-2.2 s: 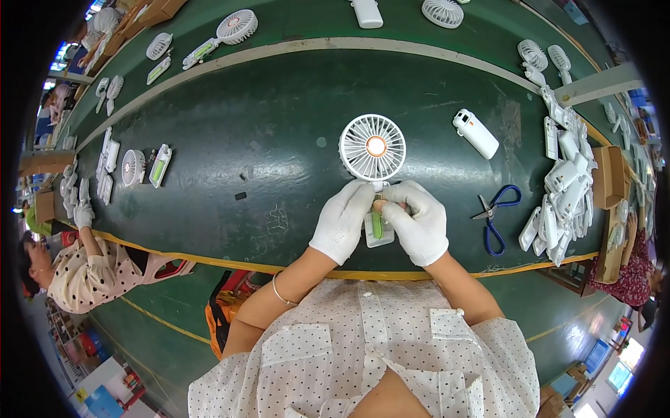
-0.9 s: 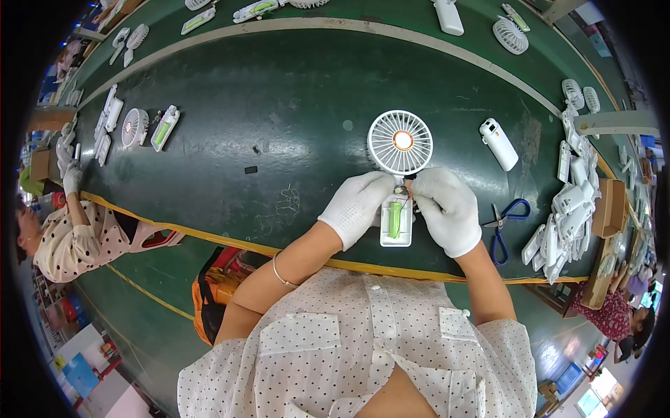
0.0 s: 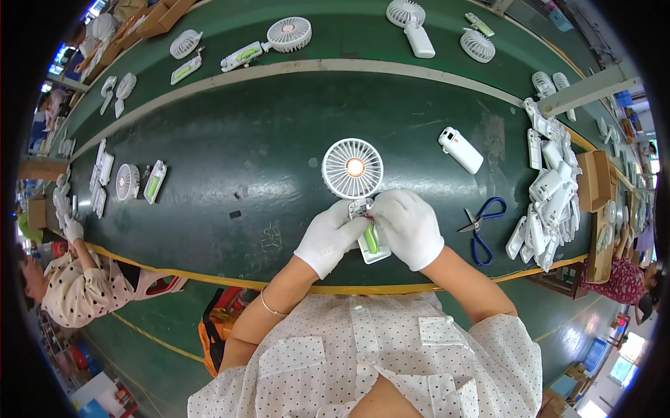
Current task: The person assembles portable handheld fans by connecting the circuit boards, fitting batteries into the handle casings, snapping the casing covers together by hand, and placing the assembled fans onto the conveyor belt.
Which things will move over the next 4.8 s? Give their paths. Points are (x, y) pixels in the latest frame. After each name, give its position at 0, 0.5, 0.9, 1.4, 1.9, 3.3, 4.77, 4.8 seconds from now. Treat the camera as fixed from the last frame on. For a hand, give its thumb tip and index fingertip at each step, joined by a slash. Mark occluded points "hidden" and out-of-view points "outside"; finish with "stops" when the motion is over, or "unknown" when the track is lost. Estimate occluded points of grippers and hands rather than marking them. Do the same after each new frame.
white handheld fan: (359, 196) (329, 179) (347, 174) (355, 175) (324, 172) (368, 196) (376, 188) (379, 188)
white handle cover: (461, 150) (458, 149) (374, 208) (367, 208) (366, 208) (395, 230) (389, 220) (391, 220)
left hand: (365, 218)/(369, 213) (342, 203)/(351, 189) (353, 202)/(353, 189) (364, 208)/(364, 188) (346, 181)/(349, 172) (381, 226)/(391, 192) (389, 212)/(389, 209) (386, 208)/(389, 208)
right hand: (378, 216)/(376, 209) (461, 171)/(469, 146) (387, 235)/(388, 198) (373, 231)/(376, 199) (362, 235)/(377, 201) (376, 250)/(371, 237) (367, 236)/(362, 236) (368, 237)/(363, 236)

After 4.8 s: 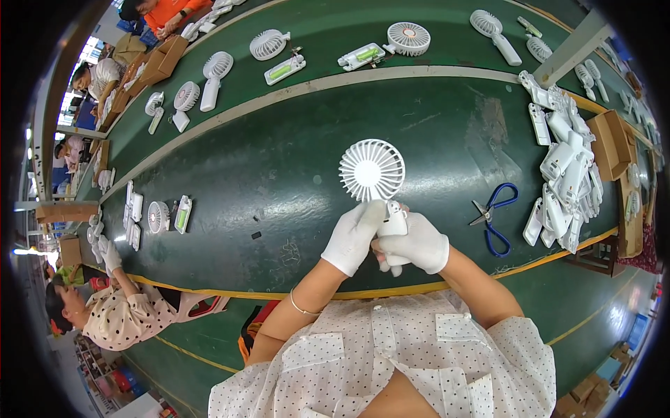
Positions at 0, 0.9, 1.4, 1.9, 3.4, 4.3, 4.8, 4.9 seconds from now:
white handheld fan: (381, 194) (447, 159) (413, 175) (338, 209) (345, 208) (344, 207) (339, 199) (337, 198)
white handheld fan: (390, 46) (419, 43) (269, 126) (211, 209) stops
white handle cover: (394, 224) (451, 201) (429, 207) (364, 221) (446, 128) (446, 128) (433, 136) (421, 149)
left hand: (389, 213)/(396, 212) (397, 58)/(375, 35) (250, 157)/(246, 154) (348, 215)/(368, 217) (351, 211)/(365, 214) (357, 225)/(362, 217) (355, 218)/(361, 205) (352, 216)/(358, 203)
right hand: (376, 242)/(373, 242) (439, 204)/(425, 195) (413, 215)/(406, 204) (361, 237)/(368, 203) (375, 223)/(366, 217) (385, 206)/(377, 195) (448, 146)/(439, 116) (441, 159)/(430, 130)

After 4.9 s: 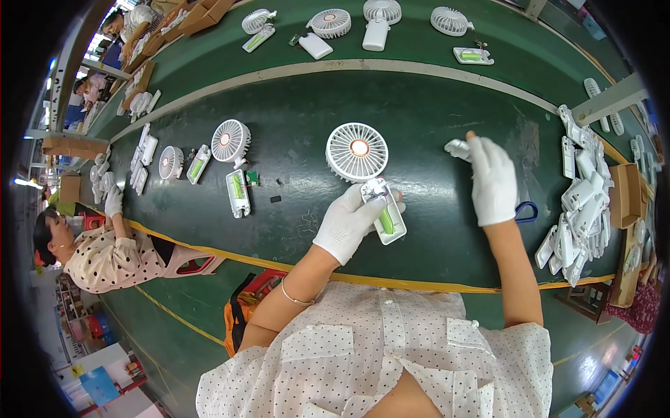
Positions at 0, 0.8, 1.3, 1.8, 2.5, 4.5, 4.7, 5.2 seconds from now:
white handheld fan: (370, 179) (374, 162) (383, 158) (382, 155) (399, 178) (286, 24) stops
white handheld fan: (461, 34) (461, 34) (461, 34) (461, 34) (461, 34) (407, 195) (404, 213) (314, 225)
white handle cover: (461, 150) (393, 196) (392, 188) (389, 183) (413, 212) hidden hidden hidden
left hand: (382, 200)/(389, 189) (381, 190)/(378, 176) (375, 189)/(382, 171) (396, 196)/(400, 164) (407, 206)/(411, 179) (428, 234)/(423, 236) (432, 254)/(431, 254) (352, 150)/(360, 148)
right hand: (474, 166)/(471, 136) (398, 214)/(400, 178) (396, 206)/(402, 175) (388, 206)/(395, 178) (397, 228)/(398, 225) (447, 196)/(433, 189) (433, 170)/(420, 168) (381, 238)/(366, 196)

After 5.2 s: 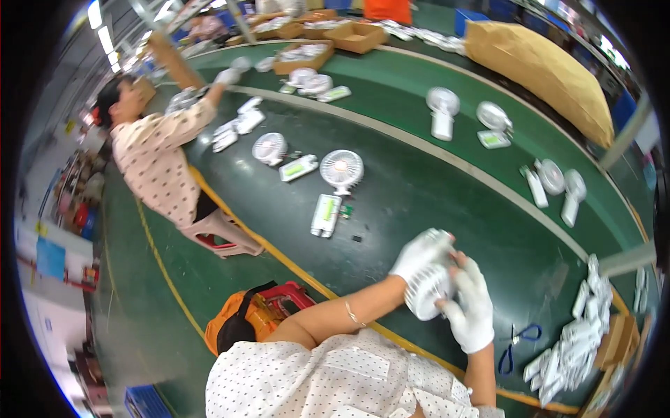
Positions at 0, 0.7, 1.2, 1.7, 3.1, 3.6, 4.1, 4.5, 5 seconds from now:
white handheld fan: (431, 276) (483, 262) (481, 257) (479, 270) (461, 268) (469, 268) (477, 277) (467, 261) (465, 262)
white handle cover: hidden hidden hidden hidden hidden hidden hidden (598, 287) (508, 290)
left hand: (447, 237)/(450, 238) (460, 297)/(461, 286) (454, 272)/(455, 278) (440, 292)/(448, 290) (448, 277)/(453, 290) (444, 275)/(451, 286) (442, 279)/(443, 287) (447, 265)/(451, 275) (451, 271)/(454, 280)
right hand: (440, 311)/(449, 275) (486, 260)/(486, 249) (486, 281)/(480, 266) (454, 303)/(453, 284) (458, 295)/(455, 286) (446, 291)/(445, 296) (461, 302)/(460, 297) (588, 300)/(594, 293) (504, 304)/(516, 281)

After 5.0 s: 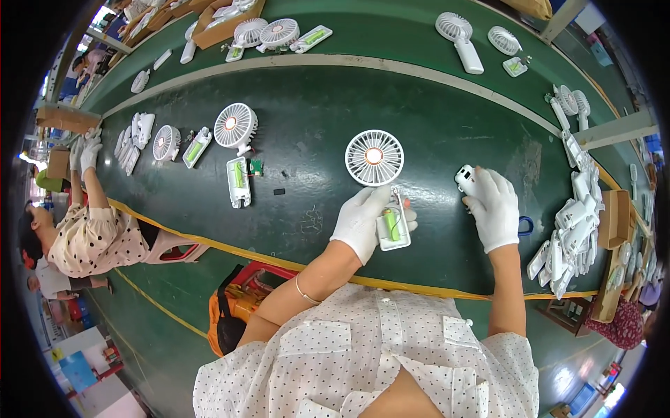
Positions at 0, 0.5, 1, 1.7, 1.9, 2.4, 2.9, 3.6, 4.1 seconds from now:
white handheld fan: (381, 185) (380, 181) (361, 189) (427, 125) (471, 41) (474, 30) stops
white handheld fan: (508, 50) (508, 50) (508, 50) (508, 50) (508, 50) (551, 78) (538, 113) (430, 226) (456, 221)
white handle cover: (470, 182) (410, 206) (400, 215) (438, 164) hidden hidden hidden hidden hidden
left hand: (387, 186)/(398, 192) (401, 191)/(412, 194) (392, 195)/(401, 182) (397, 201)/(410, 185) (397, 198)/(409, 184) (402, 199)/(417, 189) (410, 197)/(422, 194) (437, 283)/(441, 280) (407, 232)/(421, 216)
right hand: (471, 200)/(477, 170) (412, 220)/(416, 192) (408, 235)/(407, 221) (435, 178)/(434, 169) (455, 83)/(463, 60) (541, 97)/(551, 92) (524, 146)/(527, 140) (467, 194)/(407, 199) (522, 210)/(485, 166)

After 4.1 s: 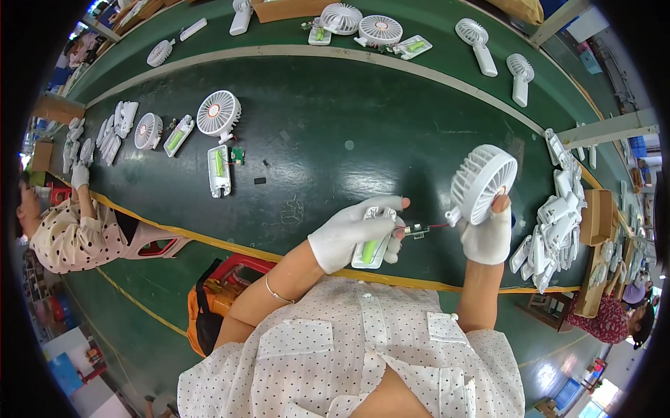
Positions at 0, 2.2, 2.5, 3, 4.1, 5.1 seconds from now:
white handheld fan: (445, 204) (376, 188) (380, 190) (379, 193) (385, 183) (360, 163)
left hand: (390, 222)/(404, 208) (381, 191)/(390, 203) (376, 188)/(391, 203) (376, 198)/(384, 209) (375, 186)/(387, 197) (363, 179)/(371, 167)
right hand: (508, 200)/(469, 159) (402, 212)/(395, 196) (403, 209)/(399, 192) (385, 215)/(383, 211) (535, 140)/(549, 129) (388, 233)/(387, 207)

